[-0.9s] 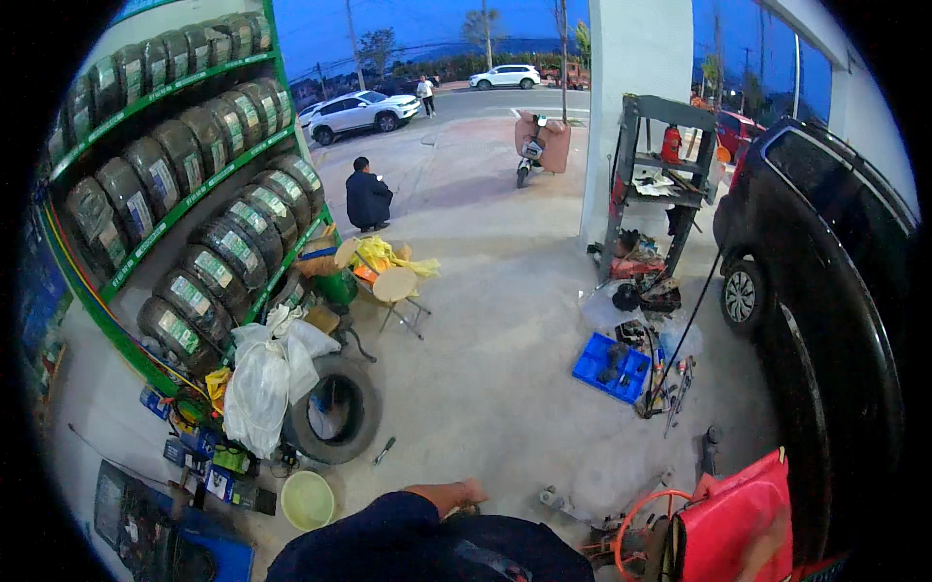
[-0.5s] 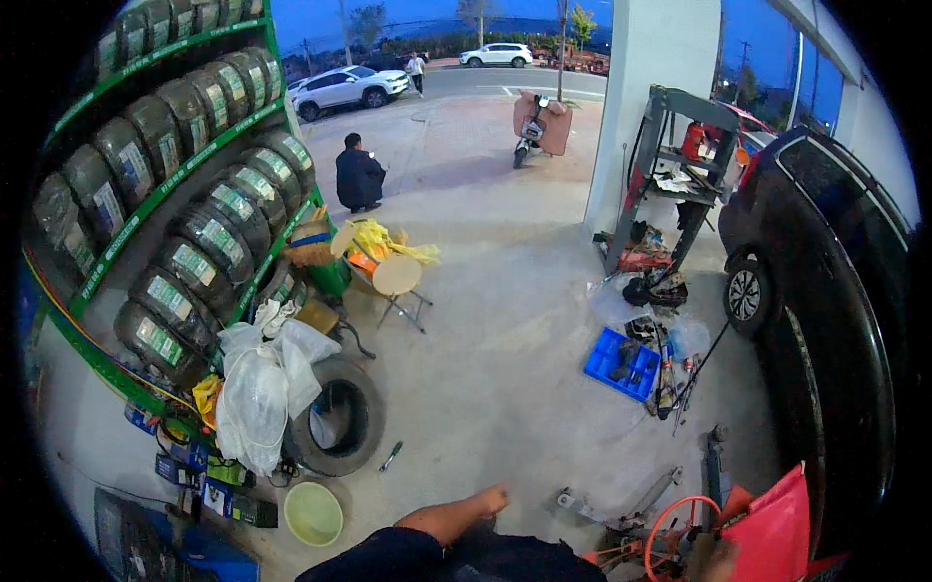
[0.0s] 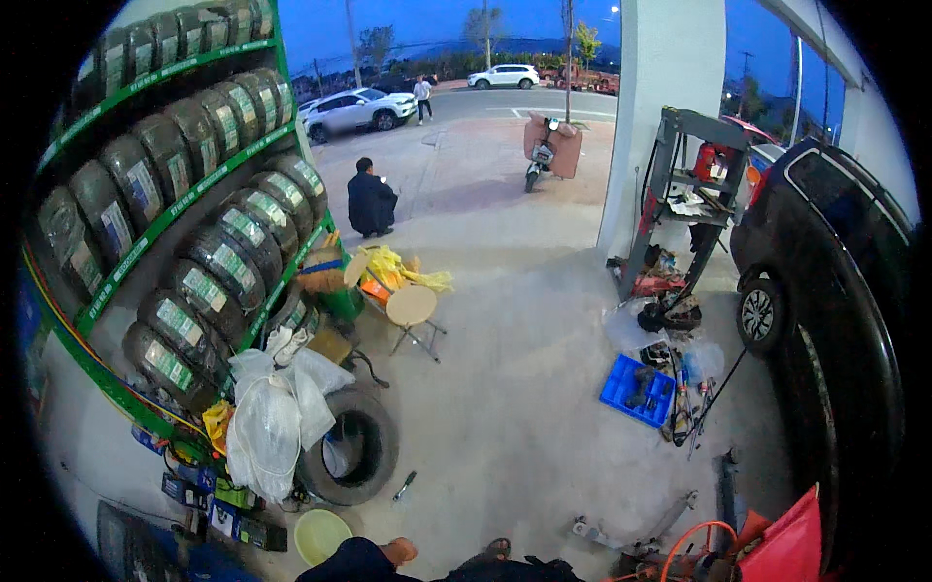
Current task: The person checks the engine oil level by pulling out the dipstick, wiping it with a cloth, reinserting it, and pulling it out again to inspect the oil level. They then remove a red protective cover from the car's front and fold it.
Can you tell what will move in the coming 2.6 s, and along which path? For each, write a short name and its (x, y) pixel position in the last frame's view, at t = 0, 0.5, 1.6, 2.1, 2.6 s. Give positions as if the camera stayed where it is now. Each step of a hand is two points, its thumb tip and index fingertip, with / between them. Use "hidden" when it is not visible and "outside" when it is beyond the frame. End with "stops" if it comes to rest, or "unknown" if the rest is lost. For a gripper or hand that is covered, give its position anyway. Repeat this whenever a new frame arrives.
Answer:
left hand: (416, 559)/(411, 560) (529, 515)/(520, 512) (437, 530)/(429, 529) (566, 482)/(561, 471) (464, 512)/(460, 514)
right hand: (654, 542)/(663, 538) (653, 531)/(644, 534) (800, 517)/(806, 508) unknown

